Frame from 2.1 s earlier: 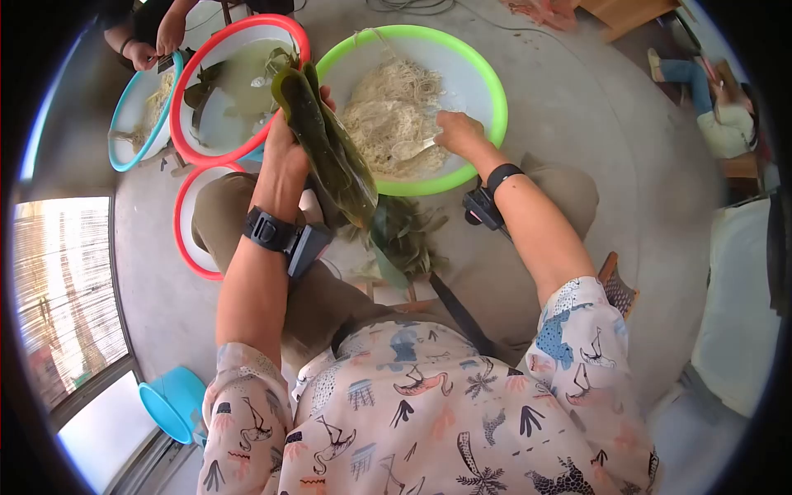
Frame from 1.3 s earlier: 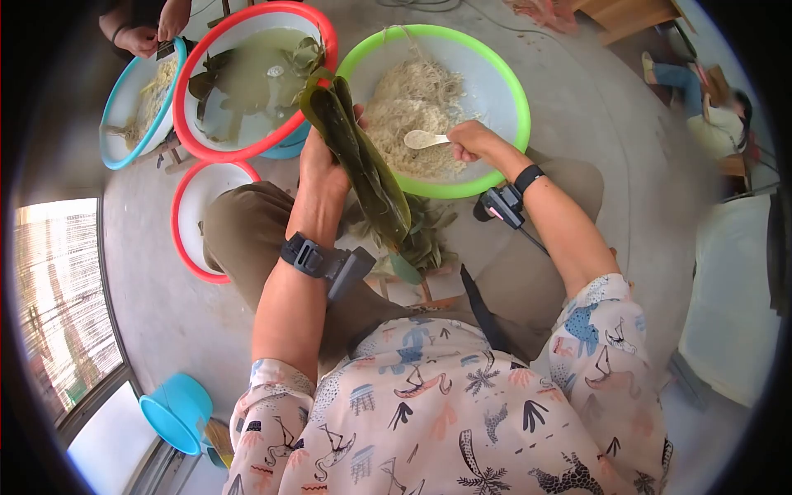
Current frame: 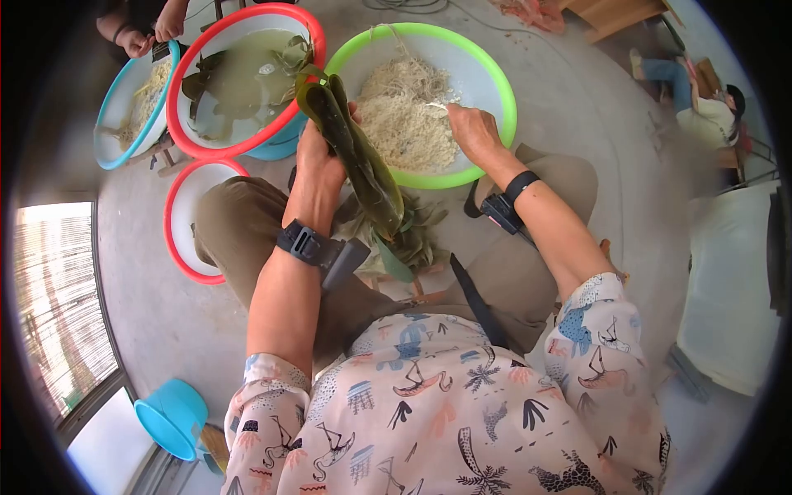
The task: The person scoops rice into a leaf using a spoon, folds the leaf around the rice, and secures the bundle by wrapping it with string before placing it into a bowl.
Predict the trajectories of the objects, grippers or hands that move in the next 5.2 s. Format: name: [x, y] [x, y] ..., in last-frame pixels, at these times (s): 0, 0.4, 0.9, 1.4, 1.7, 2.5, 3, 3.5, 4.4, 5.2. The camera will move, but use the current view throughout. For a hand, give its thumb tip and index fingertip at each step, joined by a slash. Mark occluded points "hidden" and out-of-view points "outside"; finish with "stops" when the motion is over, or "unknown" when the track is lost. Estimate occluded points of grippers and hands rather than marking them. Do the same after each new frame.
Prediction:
green bamboo leaf wrapper: [350, 151] [360, 154] [364, 153] [387, 151] [401, 153] [355, 158] [354, 158] [373, 154] [403, 157] [361, 157]
white plastic spoon: [439, 108] [421, 129] [411, 129] [398, 90] [389, 91] [419, 136] [401, 143] [410, 92] [406, 98] [408, 136]
left hand: [325, 101]/[340, 98] [325, 96]/[342, 94] [322, 100]/[340, 96] [348, 103]/[364, 99] [364, 102]/[381, 98] [315, 96]/[342, 92] [321, 99]/[338, 94] [328, 109]/[352, 100] [356, 102]/[388, 100] [324, 95]/[341, 94]
right hand: [458, 117]/[458, 119] [435, 131]/[431, 138] [427, 125]/[419, 128] [433, 93]/[416, 90] [412, 106]/[404, 92] [428, 138]/[429, 143] [408, 133]/[403, 138] [437, 92]/[423, 90] [435, 93]/[419, 95] [418, 147]/[415, 146]

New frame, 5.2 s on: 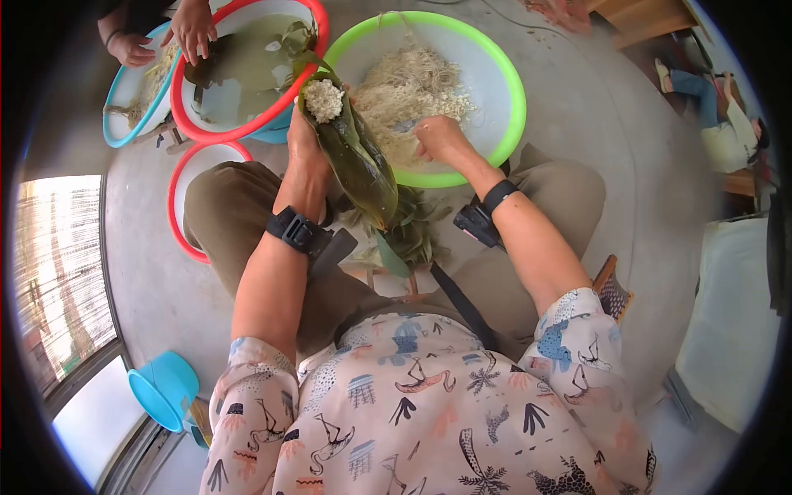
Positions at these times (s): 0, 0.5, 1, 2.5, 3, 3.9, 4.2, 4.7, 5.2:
green bamboo leaf wrapper: [350, 148] [350, 148] [383, 148] [367, 143] [391, 145] [397, 139] [402, 144] stops
white plastic spoon: [408, 129] [394, 122] [380, 81] [388, 69] [385, 87] [396, 72] [403, 73] [398, 85] [403, 78]
left hand: [314, 84]/[334, 83] [312, 87]/[331, 83] [334, 93]/[364, 88] [313, 91]/[346, 84] [336, 89]/[373, 84] [333, 88]/[371, 78] [344, 89]/[381, 82] stops
right hand: [418, 140]/[416, 139] [411, 112]/[406, 117] [409, 87]/[400, 75] [419, 73]/[405, 68] [417, 82]/[403, 83] [426, 78]/[417, 68] [431, 76]/[422, 70] [428, 82]/[414, 81] [437, 76]/[421, 75]

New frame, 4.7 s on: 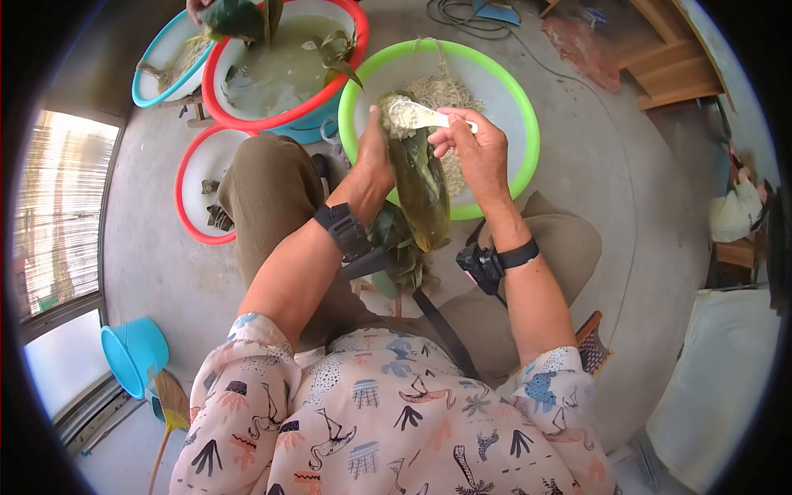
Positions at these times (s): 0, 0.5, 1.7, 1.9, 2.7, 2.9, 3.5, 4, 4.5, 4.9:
green bamboo leaf wrapper: [417, 173] [413, 173] [396, 170] [395, 169] [415, 178] [419, 179] [423, 183] [432, 181] [432, 155] [425, 134]
white plastic spoon: [426, 116] [431, 111] [450, 117] [461, 125] [459, 169] hidden hidden hidden hidden hidden
left hand: [376, 107]/[414, 107] [371, 105]/[408, 106] [379, 99]/[401, 97] [378, 99]/[397, 98] [390, 101]/[437, 105] [408, 104]/[443, 111] [401, 107]/[433, 113] [406, 101]/[442, 110] [405, 61]/[456, 83] [398, 53]/[443, 73]
right hand: [454, 118]/[440, 115] [463, 114]/[449, 110] [471, 144]/[464, 125] [474, 152]/[464, 135] [465, 127]/[467, 108] [453, 136]/[451, 123] [450, 130]/[451, 106] [449, 127]/[451, 100] [473, 119]/[476, 117] [462, 143]/[482, 98]

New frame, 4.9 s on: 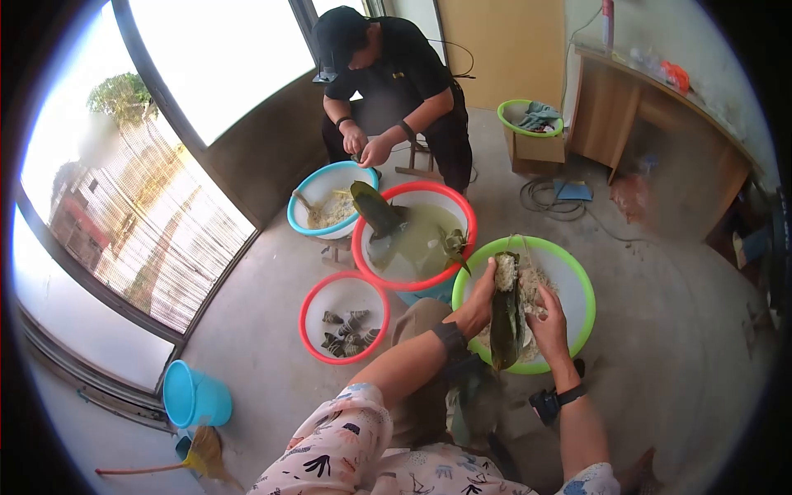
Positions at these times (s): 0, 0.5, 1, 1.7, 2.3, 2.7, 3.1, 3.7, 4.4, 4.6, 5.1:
green bamboo leaf wrapper: [506, 309] [513, 309] [519, 308] [521, 310] [522, 310] [521, 311] [522, 311] [519, 306] [523, 285] [531, 278] [539, 260]
left hand: [493, 256]/[519, 269] [500, 258]/[525, 271] [508, 259]/[530, 269] [511, 260]/[531, 270] [512, 262]/[531, 272] [512, 261]/[531, 270] [509, 261]/[530, 271] [498, 255]/[528, 265] [508, 253]/[528, 263] [512, 254]/[529, 258] [519, 257]/[534, 260]
right hand: [529, 315]/[542, 284] [548, 289]/[551, 269] [539, 283]/[541, 260] [540, 288]/[540, 265] [540, 291]/[540, 267] [542, 297]/[531, 277] [542, 297]/[530, 287] [535, 299]/[532, 295] [532, 294]/[533, 286] [532, 286]/[536, 276] [534, 271]/[538, 269]

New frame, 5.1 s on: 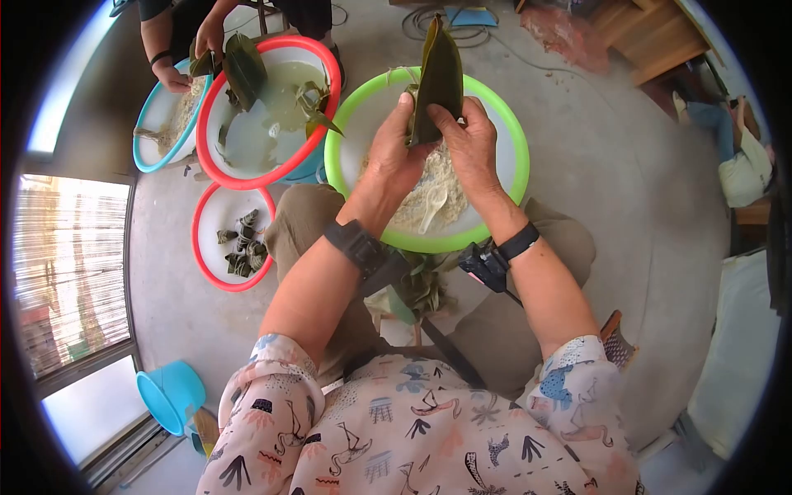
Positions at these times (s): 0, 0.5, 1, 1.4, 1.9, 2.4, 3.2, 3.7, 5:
green bamboo leaf wrapper: [436, 94] [422, 100] [415, 103] [416, 112] [399, 102] [403, 101] [410, 87] [396, 85] [399, 93]
left hand: [402, 95]/[428, 96] [406, 101]/[421, 103] [405, 101]/[415, 105] [403, 105]/[408, 112] [395, 107]/[403, 114] [405, 101]/[412, 110] [391, 99]/[417, 104] [375, 95]/[400, 96] [379, 96]/[405, 100]
right hand: [431, 112]/[438, 107] [430, 100]/[453, 89] [423, 106]/[422, 94] [422, 109]/[421, 93] [404, 109]/[407, 91] [410, 112]/[411, 94] [413, 126]/[420, 90] [403, 127]/[412, 93] [412, 121]/[422, 96]

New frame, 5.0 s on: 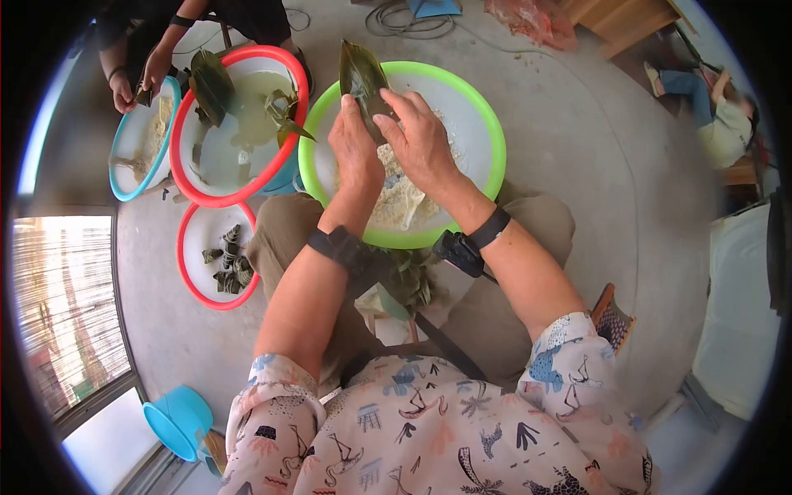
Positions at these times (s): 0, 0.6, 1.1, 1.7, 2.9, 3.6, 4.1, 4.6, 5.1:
green bamboo leaf wrapper: [365, 93] [376, 95] [390, 110] [427, 122] [368, 102] [369, 94] [382, 95] [397, 94] [405, 98]
left hand: [345, 98]/[373, 99] [353, 100]/[381, 103] [364, 103]/[388, 109] [401, 114]/[421, 128] [348, 104]/[373, 107] [356, 108]/[374, 114] [366, 109]/[378, 114] [382, 106]/[388, 111] [385, 108]/[391, 109]
right hand: [381, 120]/[389, 93] [388, 107]/[393, 88] [396, 98]/[397, 88] [435, 66]/[427, 73] [376, 134]/[387, 107] [380, 133]/[381, 110] [385, 134]/[378, 112] [395, 118]/[383, 111] [404, 117]/[394, 110]

